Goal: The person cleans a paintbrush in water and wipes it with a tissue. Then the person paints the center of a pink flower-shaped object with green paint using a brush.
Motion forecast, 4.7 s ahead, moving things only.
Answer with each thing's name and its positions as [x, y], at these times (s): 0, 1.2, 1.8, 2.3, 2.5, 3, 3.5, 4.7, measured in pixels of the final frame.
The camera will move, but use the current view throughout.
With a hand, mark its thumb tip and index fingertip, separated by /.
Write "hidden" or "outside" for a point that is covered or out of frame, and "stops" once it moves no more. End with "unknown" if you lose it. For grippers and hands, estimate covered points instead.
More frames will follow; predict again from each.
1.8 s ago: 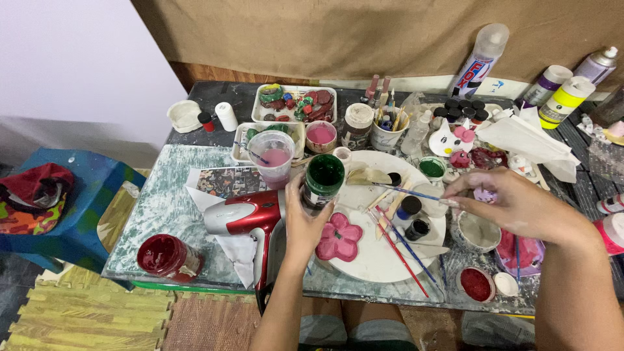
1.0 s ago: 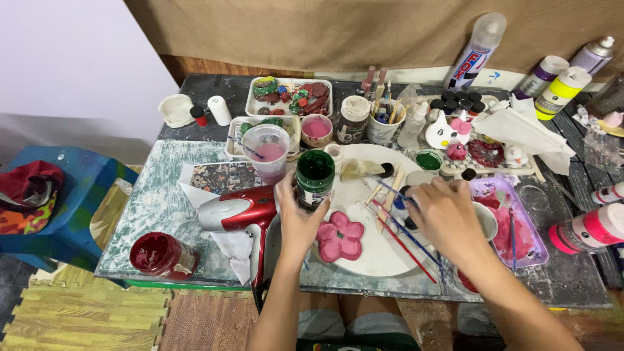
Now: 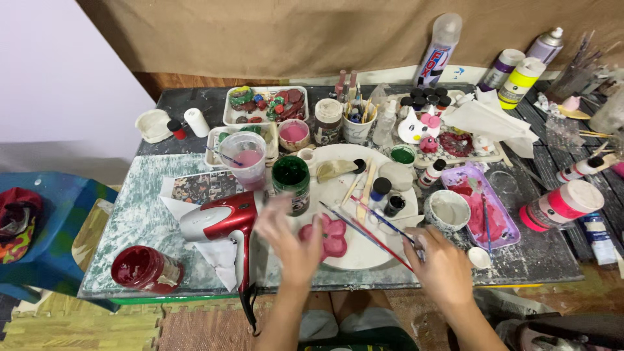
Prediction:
red paintbrush: [380, 243] [386, 227] [250, 149] hidden hidden hidden hidden hidden
dark blue paintbrush: [390, 225] [399, 238] [239, 152] [261, 139] stops
left hand: [318, 216]/[290, 198] [368, 262]/[367, 235] [218, 173]/[192, 146] [382, 254]/[382, 231] [397, 256]/[396, 236] [418, 272]/[420, 256] [426, 279]/[432, 259] [429, 240]/[435, 232]
right hand: [402, 242]/[407, 234] [415, 264]/[417, 253] [242, 140]/[243, 117] [491, 190]/[500, 188] [441, 252]/[446, 248] [427, 246]/[430, 242] [503, 241]/[513, 239] [489, 240]/[495, 241]

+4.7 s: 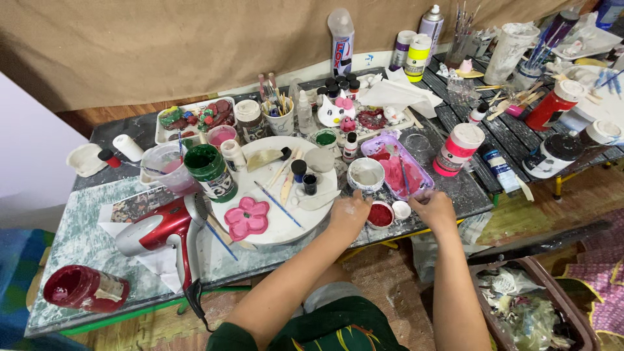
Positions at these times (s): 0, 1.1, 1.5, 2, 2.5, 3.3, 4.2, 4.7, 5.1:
dark blue paintbrush: [180, 148] [180, 148] [180, 148] [180, 148] [180, 148] [180, 148] [160, 160] [171, 166] [155, 161]
blue paintbrush: [405, 177] [423, 182] [428, 170] [414, 175] [374, 157] [150, 135] [164, 146] [167, 147] [172, 149]
left hand: [359, 211]/[363, 203] [358, 208]/[362, 203] [362, 207]/[367, 200] [361, 208]/[361, 209] [338, 168]/[340, 149] [137, 147]/[125, 134] [142, 155]/[126, 143] [161, 156]/[150, 144] [135, 147]/[127, 143]
right hand: [409, 200]/[416, 200] [429, 196]/[432, 199] [441, 194]/[442, 196] [429, 196]/[430, 198] [408, 162]/[411, 157] [148, 132]/[152, 129] [153, 130]/[156, 128] [152, 127]/[157, 124] [163, 142]/[166, 140]

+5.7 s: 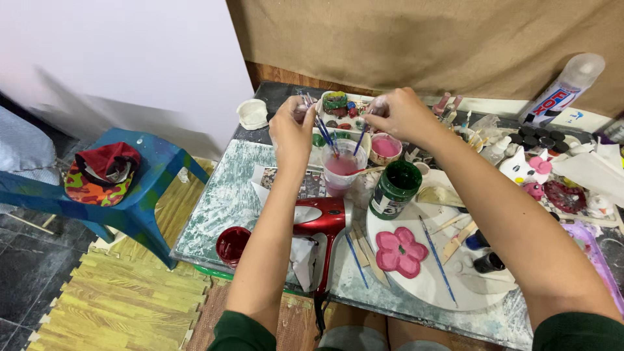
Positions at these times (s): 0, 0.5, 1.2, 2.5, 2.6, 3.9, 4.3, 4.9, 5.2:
dark blue paintbrush: [325, 132] [328, 155] hidden [335, 142] [335, 143] hidden hidden hidden hidden
blue paintbrush: [360, 141] hidden hidden hidden hidden [346, 146] [350, 148] [350, 160] [350, 159]
dark-handled paintbrush: [322, 136] hidden hidden [332, 154] [331, 155] hidden hidden hidden hidden
left hand: [313, 109]/[308, 104] [331, 134]/[325, 123] [353, 143]/[354, 137] [332, 106]/[327, 103] [334, 107]/[329, 104] [330, 140]/[325, 127] [331, 139]/[327, 131] stops
right hand: [365, 121]/[369, 117] [359, 169]/[357, 165] [371, 134]/[373, 128] [359, 130]/[374, 124] [356, 134]/[362, 117] [347, 143]/[348, 136] [345, 141]/[350, 133] [340, 149]/[346, 138] [345, 152]/[352, 143]

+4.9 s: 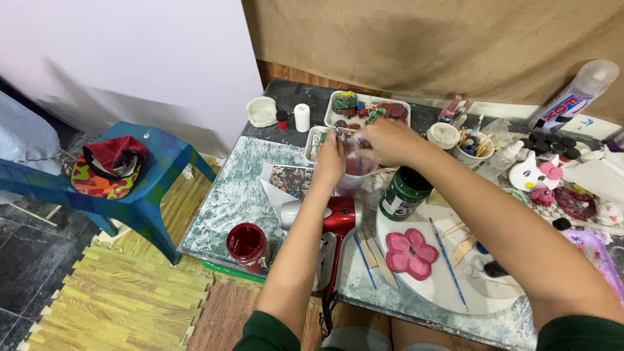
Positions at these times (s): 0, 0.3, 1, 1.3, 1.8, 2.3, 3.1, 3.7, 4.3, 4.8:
blue paintbrush: [360, 160] [359, 159] [363, 147] [364, 153] [364, 148] [371, 153] stops
left hand: [340, 138]/[336, 130] [339, 140]/[335, 131] [340, 139]/[336, 131] [341, 140]/[337, 133] [302, 141]/[296, 126] [360, 197]/[357, 188] [390, 175]/[392, 176] [378, 184]/[378, 184] [370, 194]/[371, 193] [366, 199]/[364, 186]
right hand: [350, 149]/[356, 138] [354, 152]/[361, 143] [363, 146]/[370, 138] [366, 155]/[368, 147] [370, 148]/[372, 143] [375, 152]/[376, 145] [373, 155]/[373, 148] [372, 156]/[372, 149] [365, 166]/[366, 158] [370, 147]/[381, 139]

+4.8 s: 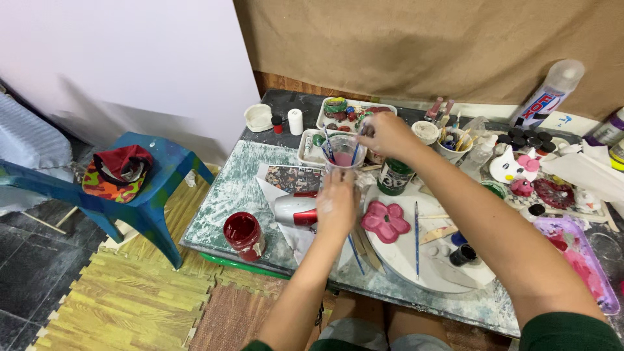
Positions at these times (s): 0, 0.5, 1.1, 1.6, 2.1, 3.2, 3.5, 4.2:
blue paintbrush: [356, 150] [356, 154] [356, 154] [336, 152] [325, 180] [352, 240] [376, 243] [360, 251]
crumpled white tissue: [363, 181] [332, 204] [310, 189] [319, 177] [317, 170] [317, 191] [323, 186] [339, 215]
left hand: [353, 190]/[350, 178] [319, 207]/[322, 201] [306, 191]/[306, 190] [314, 177]/[316, 177] [307, 184]/[318, 172] [314, 197]/[317, 190] [315, 195]/[319, 188] [337, 219]/[341, 216]
right hand: [355, 142]/[366, 135] [345, 202]/[345, 197] [367, 144]/[359, 130] [334, 160]/[336, 155] [350, 190]/[354, 184] [375, 260]/[364, 264] [401, 270]/[389, 274] [376, 274]/[370, 275]

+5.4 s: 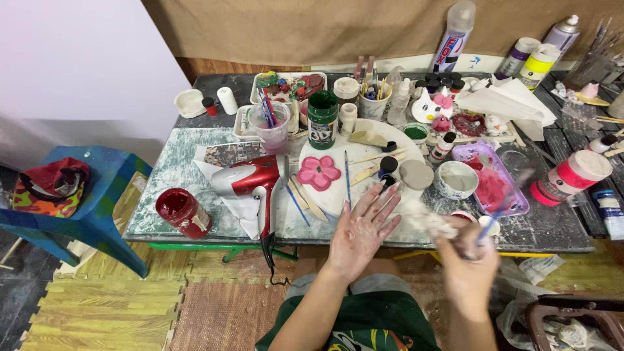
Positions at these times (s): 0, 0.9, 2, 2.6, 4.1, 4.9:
blue paintbrush: [499, 212] [397, 253] [367, 260] [406, 265] [339, 168] [330, 146]
crumpled white tissue: [426, 220] [354, 241] [338, 230] [366, 234] hidden hidden
left hand: [347, 201]/[382, 184] [322, 191]/[351, 169] [294, 198]/[333, 164] [307, 194]/[344, 150] [289, 187]/[290, 172] [284, 205]/[286, 182]
right hand: [436, 235]/[460, 250] [373, 246]/[378, 241] [356, 256]/[362, 264] [382, 249]/[398, 270] [325, 205]/[350, 171] [312, 190]/[340, 151]

